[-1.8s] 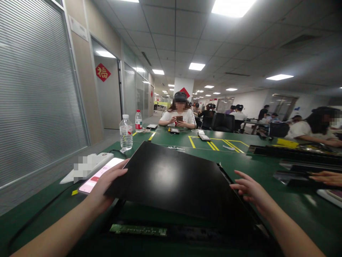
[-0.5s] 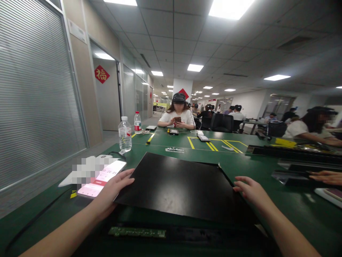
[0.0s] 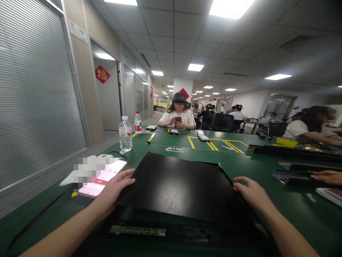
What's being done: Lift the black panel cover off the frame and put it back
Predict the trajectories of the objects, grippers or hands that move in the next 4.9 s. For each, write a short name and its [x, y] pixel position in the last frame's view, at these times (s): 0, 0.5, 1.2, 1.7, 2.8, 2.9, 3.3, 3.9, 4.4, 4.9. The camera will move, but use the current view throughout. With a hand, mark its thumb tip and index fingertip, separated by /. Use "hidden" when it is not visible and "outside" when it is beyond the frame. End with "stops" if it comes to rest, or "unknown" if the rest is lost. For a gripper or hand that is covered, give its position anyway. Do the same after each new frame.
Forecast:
left hand: [138, 177]/[140, 169] [138, 179]/[140, 170] [140, 179]/[139, 172] [137, 179]/[137, 174] [138, 189]/[140, 174] [138, 192]/[141, 176] [131, 219]/[145, 193] [132, 209]/[145, 197] [129, 223]/[145, 199] [129, 222]/[145, 204]

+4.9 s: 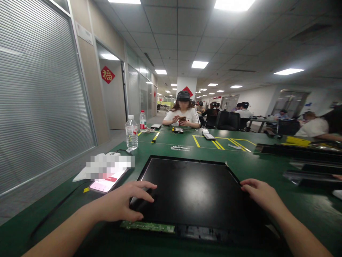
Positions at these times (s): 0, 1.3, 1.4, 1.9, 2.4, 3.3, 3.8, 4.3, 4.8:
black panel cover: [189, 188] [189, 188] [189, 188] [189, 188] [188, 188] [188, 184] [188, 185] [186, 184] [187, 181]
left hand: [139, 219]/[153, 202] [136, 188]/[148, 182] [135, 189]/[149, 182] [137, 187]/[149, 180] [136, 187]/[146, 179] [146, 179]/[142, 169] [149, 179]/[148, 170] [147, 180]/[145, 168] [145, 172]/[146, 160]

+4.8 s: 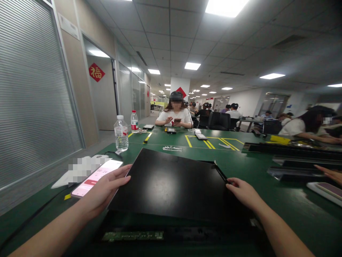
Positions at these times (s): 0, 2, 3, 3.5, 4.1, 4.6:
black panel cover: [176, 181] [252, 167] [247, 168] [245, 169] stops
left hand: [133, 175]/[135, 162] [134, 235]/[151, 209] [133, 240]/[151, 211] [133, 241]/[151, 210] [134, 241]/[153, 211] [138, 225]/[152, 208]
right hand: [228, 184]/[227, 181] [268, 175]/[279, 175] [261, 179]/[271, 181] [259, 184]/[267, 184] [256, 184]/[262, 183] [256, 185]/[263, 183]

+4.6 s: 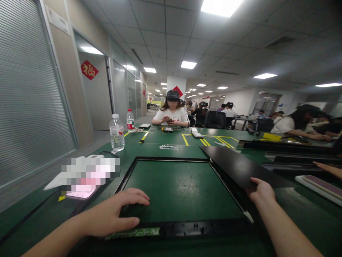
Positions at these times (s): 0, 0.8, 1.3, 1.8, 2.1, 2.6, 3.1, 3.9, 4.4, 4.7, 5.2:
black panel cover: [239, 165] [202, 168] [171, 170] [166, 174] [167, 176] [167, 178] [169, 180] [171, 183] stops
left hand: [136, 221]/[150, 205] [121, 166]/[123, 161] [117, 166]/[122, 161] [122, 168]/[123, 160] [124, 169]/[124, 164] [127, 171]/[123, 167] [129, 173]/[125, 168] [130, 181]/[126, 175] [132, 181]/[129, 177] stops

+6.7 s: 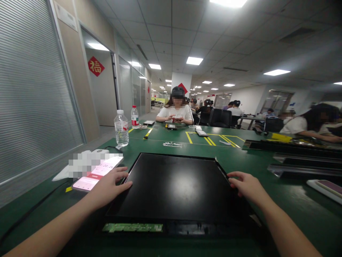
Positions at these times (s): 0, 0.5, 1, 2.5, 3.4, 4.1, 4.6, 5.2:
left hand: [133, 181]/[132, 178] [133, 182]/[132, 180] [134, 184]/[132, 179] [123, 218]/[141, 193] [131, 188]/[139, 177] [121, 185]/[134, 180] [120, 187]/[126, 182] [121, 187]/[130, 183]

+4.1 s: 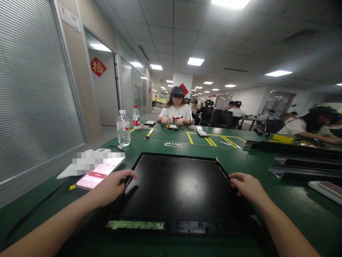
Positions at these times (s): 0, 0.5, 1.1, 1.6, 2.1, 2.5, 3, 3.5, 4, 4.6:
left hand: [124, 184]/[136, 179] [122, 185]/[128, 181] [124, 185]/[132, 182] [127, 183]/[135, 172] [126, 182]/[135, 170] [130, 179]/[136, 165] [134, 176]/[132, 164] [137, 179]/[135, 166] [137, 177]/[136, 164] [135, 174]/[137, 160]

